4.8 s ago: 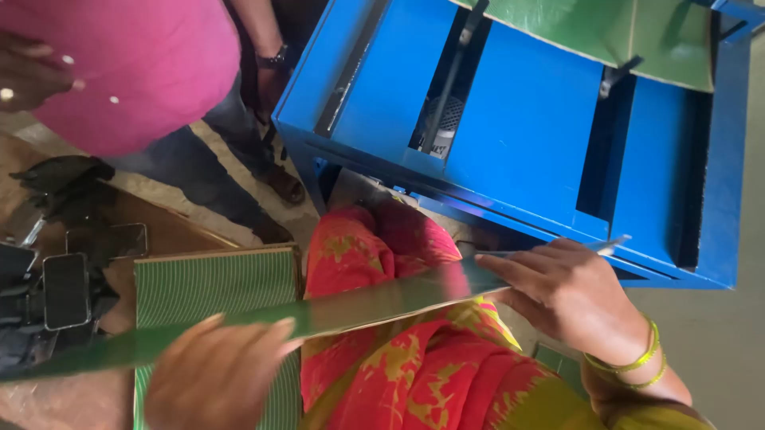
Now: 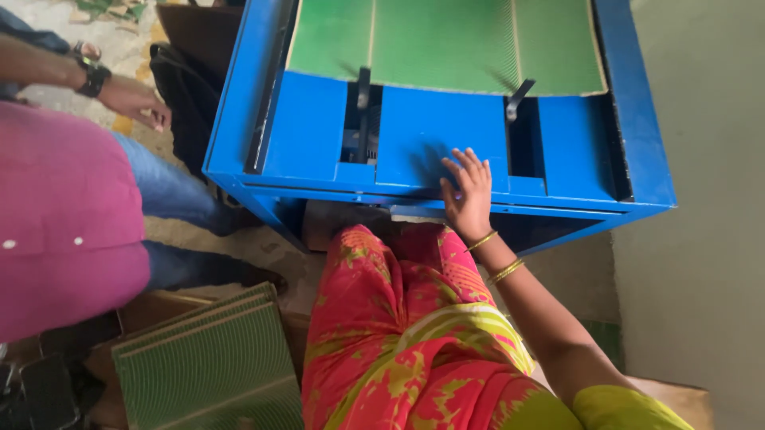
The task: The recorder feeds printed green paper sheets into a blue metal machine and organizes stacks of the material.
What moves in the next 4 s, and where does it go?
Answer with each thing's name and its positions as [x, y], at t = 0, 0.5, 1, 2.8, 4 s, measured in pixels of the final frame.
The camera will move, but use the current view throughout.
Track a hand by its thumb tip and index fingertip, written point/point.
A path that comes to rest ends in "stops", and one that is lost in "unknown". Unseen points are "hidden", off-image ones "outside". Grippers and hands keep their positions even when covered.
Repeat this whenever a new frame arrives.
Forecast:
green leaf-print paper sheet: [209, 380] [209, 380] [240, 367] outside [447, 88]
right hand: [444, 181]/[445, 159] [421, 234]/[412, 219] [382, 299]/[359, 291] [642, 46]/[636, 37] [452, 169]/[463, 132]

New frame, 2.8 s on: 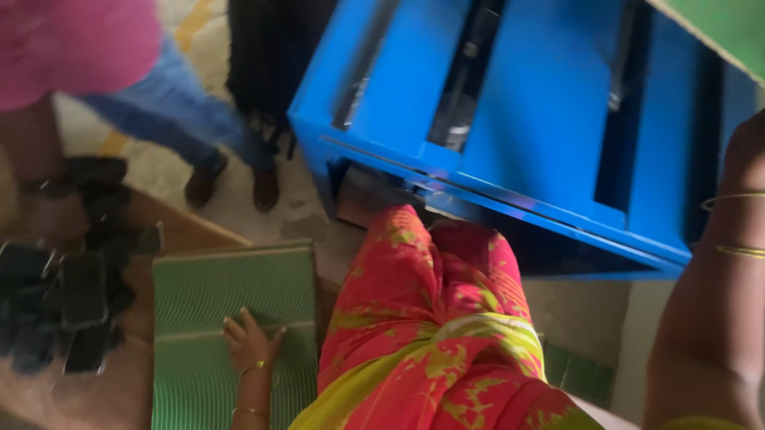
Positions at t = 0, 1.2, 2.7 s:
green leaf-print paper sheet: [727, 26] [550, 85] [639, 42]
green leaf-print paper sheet: [227, 340] [227, 340] [313, 293]
left hand: [286, 330]/[242, 309] [304, 335]/[249, 316] [263, 369]/[268, 319]
right hand: [750, 97]/[746, 86] [522, 170]/[543, 136] [394, 332]/[367, 329]

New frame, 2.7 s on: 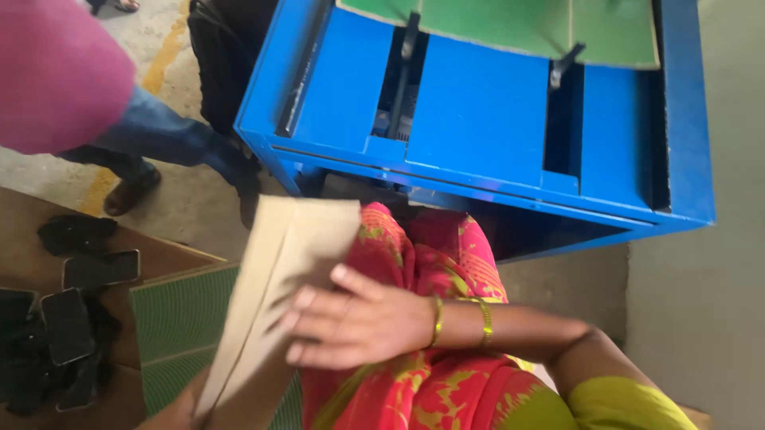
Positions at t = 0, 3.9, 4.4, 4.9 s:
green leaf-print paper sheet: [277, 305] [490, 77] [516, 17] [516, 17]
green leaf-print paper sheet: [179, 340] [135, 180] [331, 142] [441, 170]
left hand: [224, 384]/[226, 336] [125, 297]/[84, 275] [323, 234]/[330, 188] [377, 241]/[394, 214]
right hand: [327, 329]/[295, 329] [495, 163]/[487, 141] [398, 283]/[367, 269] [542, 242]/[531, 232]

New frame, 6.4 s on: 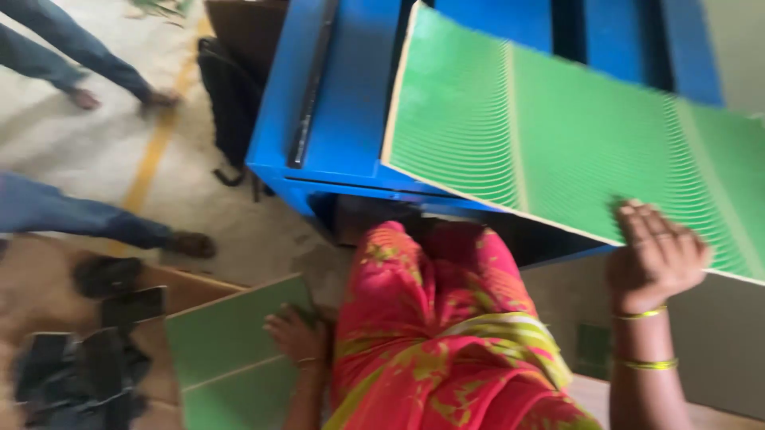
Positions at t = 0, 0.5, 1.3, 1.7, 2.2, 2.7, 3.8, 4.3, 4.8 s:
green leaf-print paper sheet: [586, 149] [659, 120] [643, 63] [576, 44] [494, 63] [479, 89] [467, 60] [467, 60] hidden
green leaf-print paper sheet: [237, 358] [216, 348] [297, 345] [299, 346] [297, 345] [295, 339] [339, 339] [426, 285] [476, 257]
left hand: [314, 319]/[279, 307] [292, 337]/[261, 309] [362, 354]/[344, 305] [363, 362]/[343, 310] [360, 362]/[342, 308] [333, 363]/[321, 306] [309, 390]/[319, 336] [380, 285]/[390, 271] [326, 281]/[288, 262]
right hand: [635, 218]/[621, 213] [701, 221]/[690, 211] [729, 137]/[730, 122] [591, 78]/[575, 64] [486, 127]/[480, 102] [460, 181]/[466, 145] [564, 243]/[573, 232] [569, 272]/[569, 235] [558, 273]/[563, 263]

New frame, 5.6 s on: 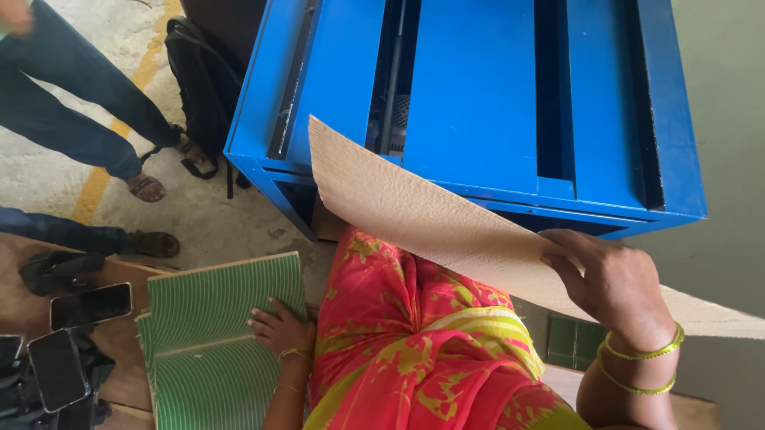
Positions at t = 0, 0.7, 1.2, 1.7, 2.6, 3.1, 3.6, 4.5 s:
green leaf-print paper sheet: [478, 242] [487, 241] [471, 182] [475, 139] [482, 74] [479, 59] stops
green leaf-print paper sheet: [225, 343] [225, 343] [225, 343] [225, 343] [225, 343] [232, 340] [333, 355] [476, 220]
left hand: [307, 317]/[267, 298] [307, 314]/[269, 299] [309, 312]/[270, 298] [311, 312]/[272, 297] [309, 315]/[271, 296] [296, 315]/[279, 274] [349, 374]/[346, 326] [353, 264]/[338, 246]
right hand: [545, 257]/[547, 237] [545, 267]/[558, 258] [665, 269]/[658, 251] unknown

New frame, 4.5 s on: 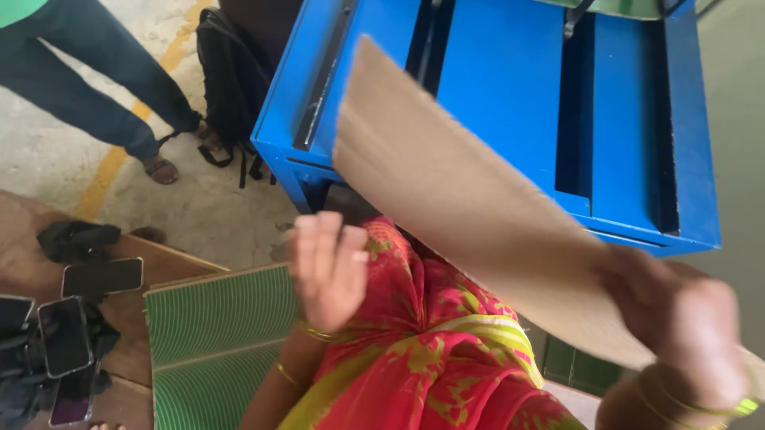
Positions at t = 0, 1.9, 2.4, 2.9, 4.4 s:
green leaf-print paper sheet: [490, 221] [716, 46] [508, 52] [501, 82] [535, 61]
green leaf-print paper sheet: [218, 349] [218, 349] [218, 349] [218, 349] [449, 329]
left hand: [365, 254]/[353, 234] [311, 359]/[253, 343] [310, 354]/[252, 339] [302, 359]/[254, 334] [303, 400]/[325, 355]
right hand: [599, 281]/[599, 267] [721, 115]/[713, 97] [511, 101]/[497, 77] [502, 151]/[498, 133] [478, 346]/[445, 325]

